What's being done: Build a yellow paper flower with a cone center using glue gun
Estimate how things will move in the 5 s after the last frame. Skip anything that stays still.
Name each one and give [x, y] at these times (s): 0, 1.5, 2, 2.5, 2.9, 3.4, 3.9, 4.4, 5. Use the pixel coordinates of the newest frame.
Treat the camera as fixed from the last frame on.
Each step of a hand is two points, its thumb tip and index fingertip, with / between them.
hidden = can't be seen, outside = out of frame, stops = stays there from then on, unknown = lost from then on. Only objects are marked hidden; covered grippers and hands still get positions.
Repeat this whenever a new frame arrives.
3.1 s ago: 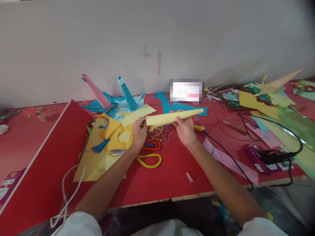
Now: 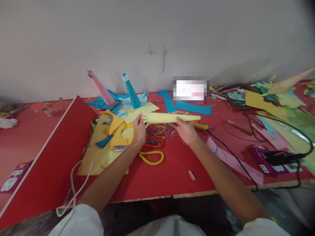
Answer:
left hand: [145, 113]/[147, 118] [149, 121]/[150, 120] [147, 116]/[148, 115] [144, 113]/[145, 121] [147, 113]/[144, 124] [149, 118]/[148, 120] [145, 112]/[144, 122] [146, 112]/[147, 120] [146, 112]/[148, 119]
right hand: [176, 118]/[176, 115] [183, 116]/[181, 111] [177, 120]/[178, 114] [174, 122]/[174, 116] [172, 120]/[174, 114] [177, 117]/[181, 111] [172, 120]/[176, 114] [178, 116]/[182, 111] [176, 117]/[180, 112]

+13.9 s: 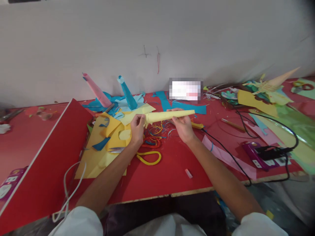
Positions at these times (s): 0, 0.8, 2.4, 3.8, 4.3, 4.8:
pale yellow paper cone: [167, 116] [166, 117] [164, 128] [160, 112] [154, 100] [156, 98]
right hand: [172, 117]/[174, 112] [169, 121]/[170, 115] [164, 135]/[159, 137] [170, 121]/[173, 111] [170, 119]/[167, 114] [168, 120]/[165, 115]

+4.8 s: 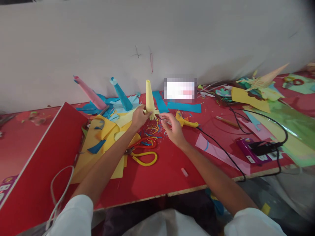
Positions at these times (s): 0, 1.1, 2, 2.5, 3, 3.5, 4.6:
yellow paper flower cutout: [117, 136] [117, 136] [117, 136] [118, 136] [119, 136] [120, 136] [92, 119]
left hand: [151, 112]/[149, 108] [126, 117]/[122, 113] [114, 128]/[110, 120] [116, 126]/[116, 120] [121, 127]/[118, 120] [117, 126]/[115, 120] [74, 119]/[74, 133]
right hand: [162, 121]/[160, 116] [164, 121]/[163, 112] [151, 138]/[145, 139] [153, 134]/[147, 136] [153, 133]/[148, 135] [147, 146]/[145, 140] [146, 142]/[147, 140]

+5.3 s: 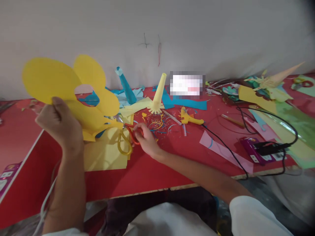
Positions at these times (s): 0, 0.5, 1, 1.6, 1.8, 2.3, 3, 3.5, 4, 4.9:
yellow paper flower cutout: [83, 96] [132, 112] [159, 124] [158, 124] [159, 133] [162, 133] stops
scissors with red and yellow handles: [125, 131] [121, 137] stops
yellow glue gun: [188, 118] [188, 118] [188, 118] [188, 118] [188, 118] [185, 117] [190, 108] [175, 119] [174, 121] [177, 120]
left hand: [55, 97]/[62, 119] [113, 110]/[105, 124] unknown
right hand: [133, 133]/[132, 130] [147, 125]/[144, 112] [171, 119]/[171, 120] [170, 118]/[168, 116] [191, 109]/[188, 105] [192, 122]/[189, 113] [185, 112]/[186, 112] [176, 123]/[179, 118] [177, 124]/[178, 118] [183, 123]/[183, 120]

